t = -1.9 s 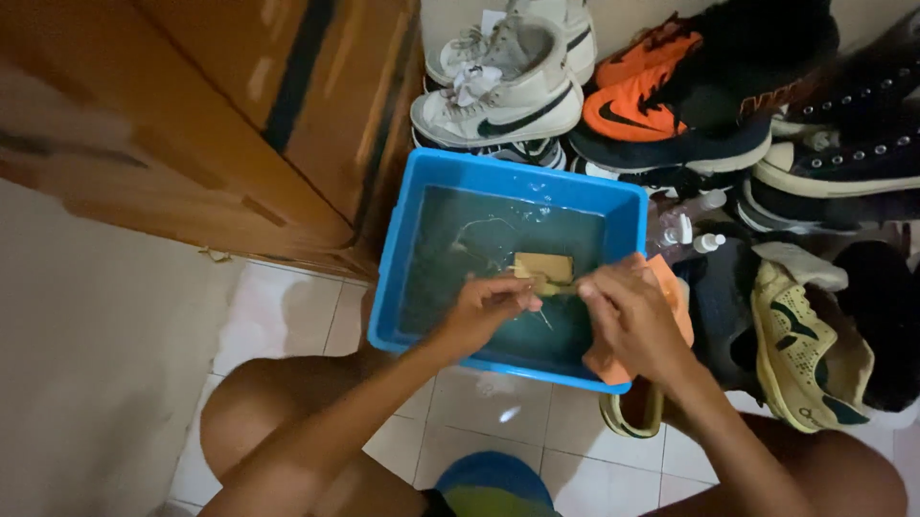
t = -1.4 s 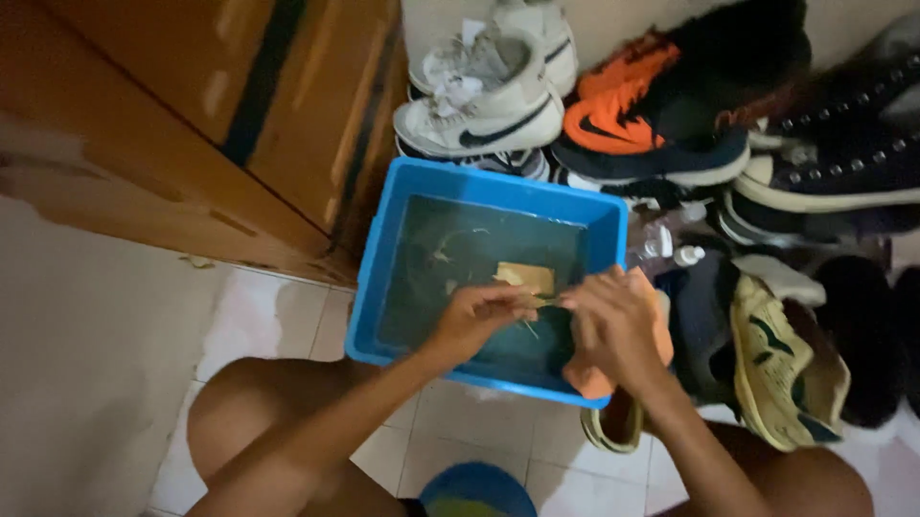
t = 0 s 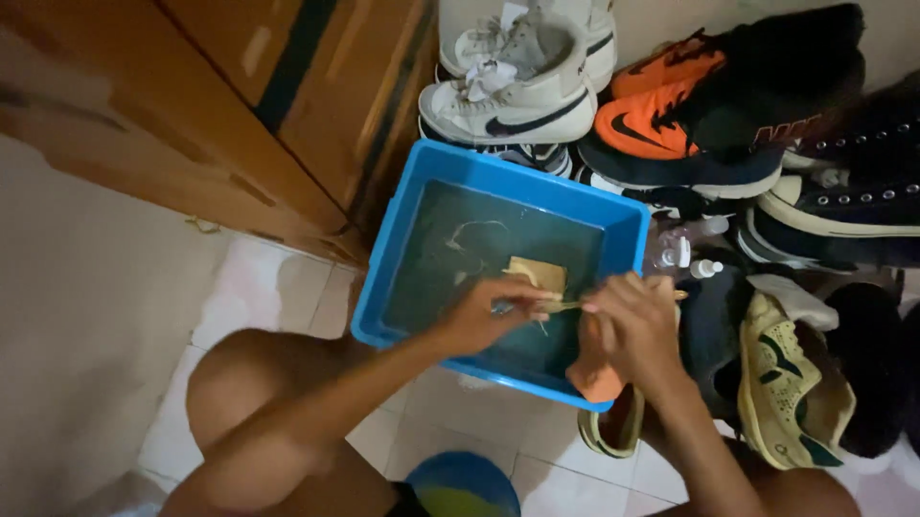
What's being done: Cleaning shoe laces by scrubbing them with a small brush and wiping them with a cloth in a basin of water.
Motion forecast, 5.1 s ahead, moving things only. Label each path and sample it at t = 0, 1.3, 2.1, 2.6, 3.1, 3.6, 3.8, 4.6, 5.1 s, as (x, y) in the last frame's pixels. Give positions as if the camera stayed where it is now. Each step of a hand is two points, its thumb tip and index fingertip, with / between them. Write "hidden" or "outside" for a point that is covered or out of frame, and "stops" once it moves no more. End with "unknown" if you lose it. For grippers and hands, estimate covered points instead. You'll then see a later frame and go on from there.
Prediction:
toothbrush with red and white bristles: (586, 303) (600, 267) (574, 267) (556, 283) (563, 311) (603, 294) (611, 299) (622, 298) (603, 304)
thin beige shoelace: (538, 312) (544, 307) (559, 281) (543, 284) (526, 258) (529, 285) (545, 309) (556, 328) (548, 326)
left hand: (538, 310)/(552, 293) (544, 294)/(555, 297) (546, 276)/(564, 265) (543, 279)/(542, 258) (528, 264)/(530, 229) (534, 300)/(543, 249) (541, 334)/(561, 290) (549, 355)/(571, 306) (548, 349)/(570, 308)
right hand: (583, 300)/(589, 315) (615, 274)/(598, 288) (559, 284)/(556, 292) (539, 303)/(540, 304) (573, 376)/(577, 356) (615, 315)/(611, 305) (601, 306)/(605, 321) (615, 282)/(624, 305) (598, 308)/(596, 316)

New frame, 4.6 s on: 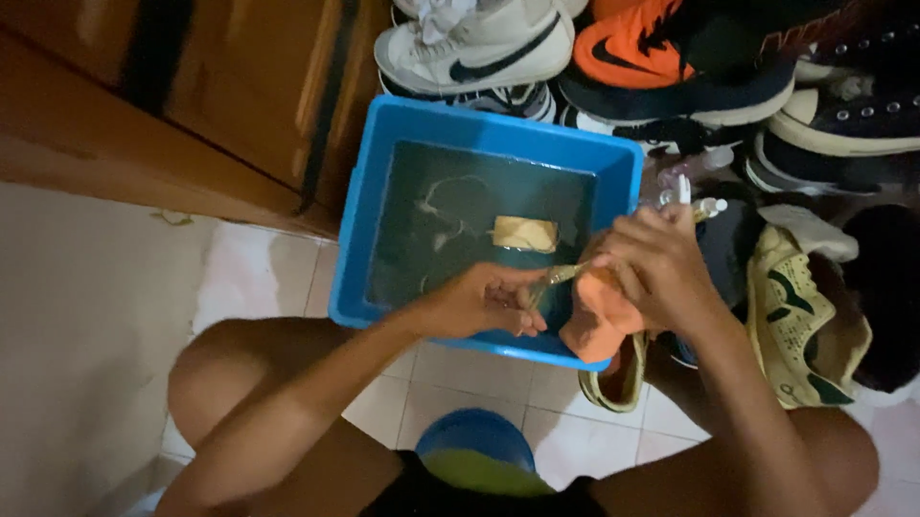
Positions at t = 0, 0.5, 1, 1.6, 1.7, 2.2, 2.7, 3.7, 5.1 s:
toothbrush with red and white bristles: (601, 261) (586, 266) (579, 266) (602, 240) (592, 255) (611, 238) (592, 249) stops
right hand: (592, 244)/(603, 268) (581, 270)/(579, 279) (570, 264)/(569, 269) (593, 237)/(604, 252) (583, 256)/(588, 267) (597, 234)/(615, 249) (581, 240)/(590, 259) (595, 228)/(606, 254) (591, 238)/(605, 259)

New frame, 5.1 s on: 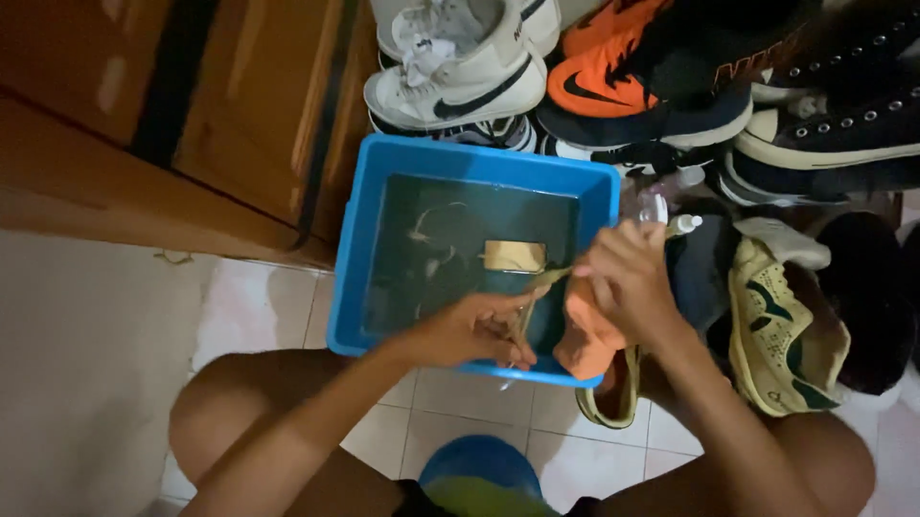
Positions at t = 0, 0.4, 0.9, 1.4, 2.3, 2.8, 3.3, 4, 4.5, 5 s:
toothbrush with red and white bristles: (584, 264) (584, 261) (570, 272) (574, 268) (585, 233) (549, 276) (555, 261) (532, 289) (553, 265) (555, 296)
thin beige shoelace: (525, 313) (527, 305) (522, 293) (526, 287) (498, 292) (522, 278) (535, 276) (507, 268) (490, 254) (495, 274)
left hand: (517, 360)/(545, 289) (519, 345)/(541, 294) (503, 315)/(530, 293) (490, 302)/(524, 291) (532, 328)/(547, 308) (510, 315)/(537, 279) (521, 306)/(538, 280) (506, 275)/(509, 222) (499, 271)/(492, 198) (500, 298)/(507, 224)
right hand: (578, 259)/(593, 279) (575, 252)/(593, 269) (567, 269)/(565, 275) (577, 275)/(576, 283) (591, 243)/(573, 258) (513, 286)/(534, 296) (537, 277)/(537, 282) (512, 303)/(513, 307) (548, 277)/(543, 279) (533, 308)/(527, 314)

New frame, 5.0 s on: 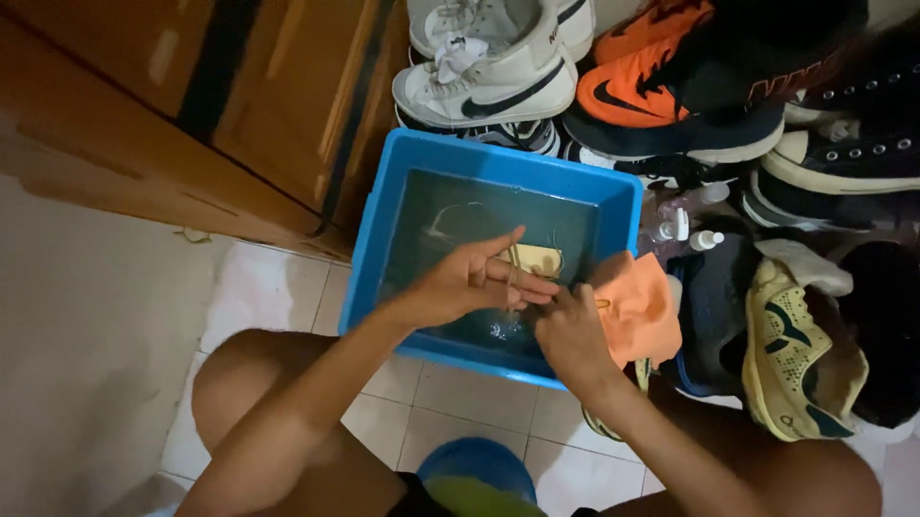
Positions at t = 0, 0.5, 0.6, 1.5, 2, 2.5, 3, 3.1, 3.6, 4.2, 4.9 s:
toothbrush with red and white bristles: (568, 300) (597, 273) (597, 275) (577, 301) (570, 306) (571, 302) (577, 296) (572, 304) (575, 305) (574, 300) (590, 284)
thin beige shoelace: (513, 273) (518, 299) (521, 306) (526, 328) (525, 331) (525, 328) (523, 334) (522, 334) (522, 333) (523, 335) (532, 326)
left hand: (517, 296)/(528, 224) (519, 326)/(542, 251) (523, 333)/(548, 259) (529, 350)/(559, 275) (529, 348)/(557, 270) (530, 343)/(560, 268) (527, 348)/(557, 271) (529, 349)/(558, 275) (524, 346)/(550, 268) (525, 357)/(571, 286) (524, 360)/(575, 297)
right hand: (545, 310)/(539, 317) (607, 284)/(601, 286) (606, 280)/(607, 287) (553, 307)/(579, 313) (543, 318)/(566, 320) (550, 310)/(574, 318) (558, 302)/(587, 307) (550, 316)/(579, 318) (550, 319)/(577, 318) (555, 304)/(593, 305) (558, 297)/(590, 299)

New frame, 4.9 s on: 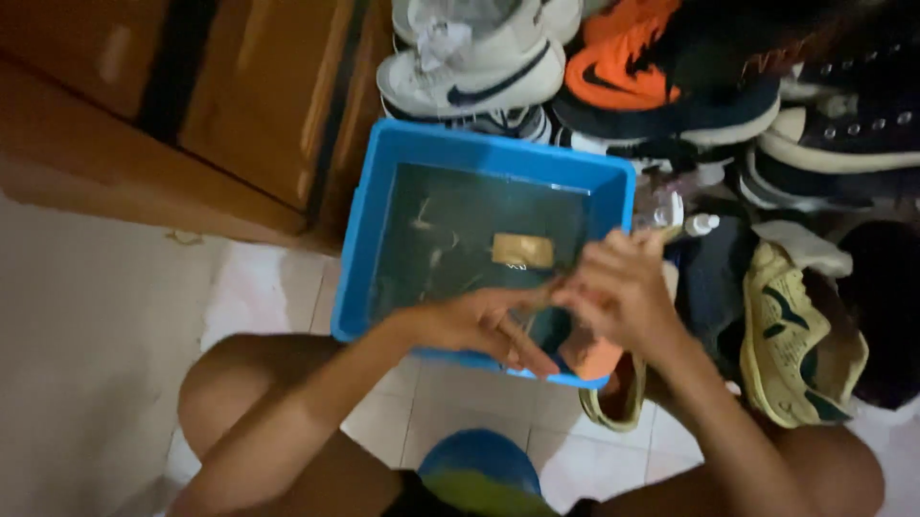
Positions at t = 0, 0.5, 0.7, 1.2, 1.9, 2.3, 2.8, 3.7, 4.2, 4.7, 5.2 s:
toothbrush with red and white bristles: (582, 277) (571, 269) (572, 273) (576, 254) (580, 280) (577, 284) (586, 274) (590, 243) (577, 252) (547, 293) (582, 261)
thin beige shoelace: (525, 323) (536, 292) (540, 288) (541, 266) (540, 299) (537, 300) (542, 299) (521, 273) (536, 263) (516, 263) (514, 268)
left hand: (517, 359)/(567, 291) (528, 338)/(554, 293) (530, 331)/(552, 304) (531, 292)/(544, 304) (527, 299)/(540, 312) (526, 296)/(542, 310) (523, 301)/(552, 306) (519, 282)/(532, 283) (518, 282)/(537, 255) (528, 252)/(537, 241) (510, 247)/(532, 232)
right hand: (550, 293)/(582, 293) (551, 285)/(552, 293) (548, 287)/(568, 303) (555, 275)/(558, 278) (550, 283)/(581, 301) (548, 289)/(571, 299) (566, 275)/(589, 292) (581, 247)/(585, 258) (538, 269)/(546, 264) (513, 294)/(532, 308) (594, 281)/(569, 268)

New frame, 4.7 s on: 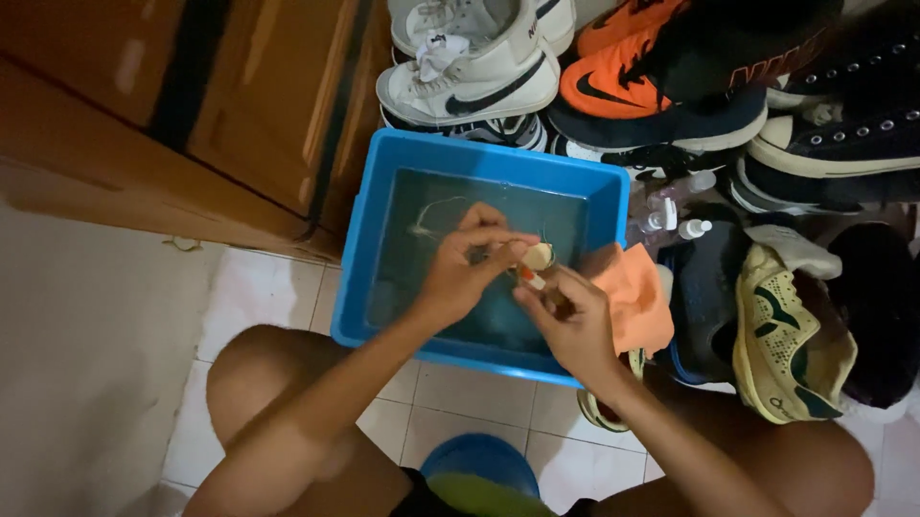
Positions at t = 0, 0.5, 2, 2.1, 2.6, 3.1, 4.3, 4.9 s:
toothbrush with red and white bristles: (545, 292) (578, 261) (599, 273) (609, 261) (600, 269) (602, 271) (601, 270) (592, 270)
thin beige shoelace: (515, 261) (513, 266) (526, 298) (526, 293) (529, 300) (530, 300) stops
left hand: (526, 250)/(534, 240) (509, 245)/(530, 231) (533, 300)/(554, 275) (531, 307)/(554, 282) (528, 303)/(555, 283) (526, 313)/(551, 294) (530, 314)/(553, 282) (537, 303)/(556, 294)
right hand: (512, 292)/(530, 305) (590, 280)/(565, 268) (554, 286)/(580, 291) (579, 268)/(607, 277) (559, 280)/(583, 285) (563, 284)/(588, 291) (578, 275)/(597, 282) (563, 283)/(584, 292)

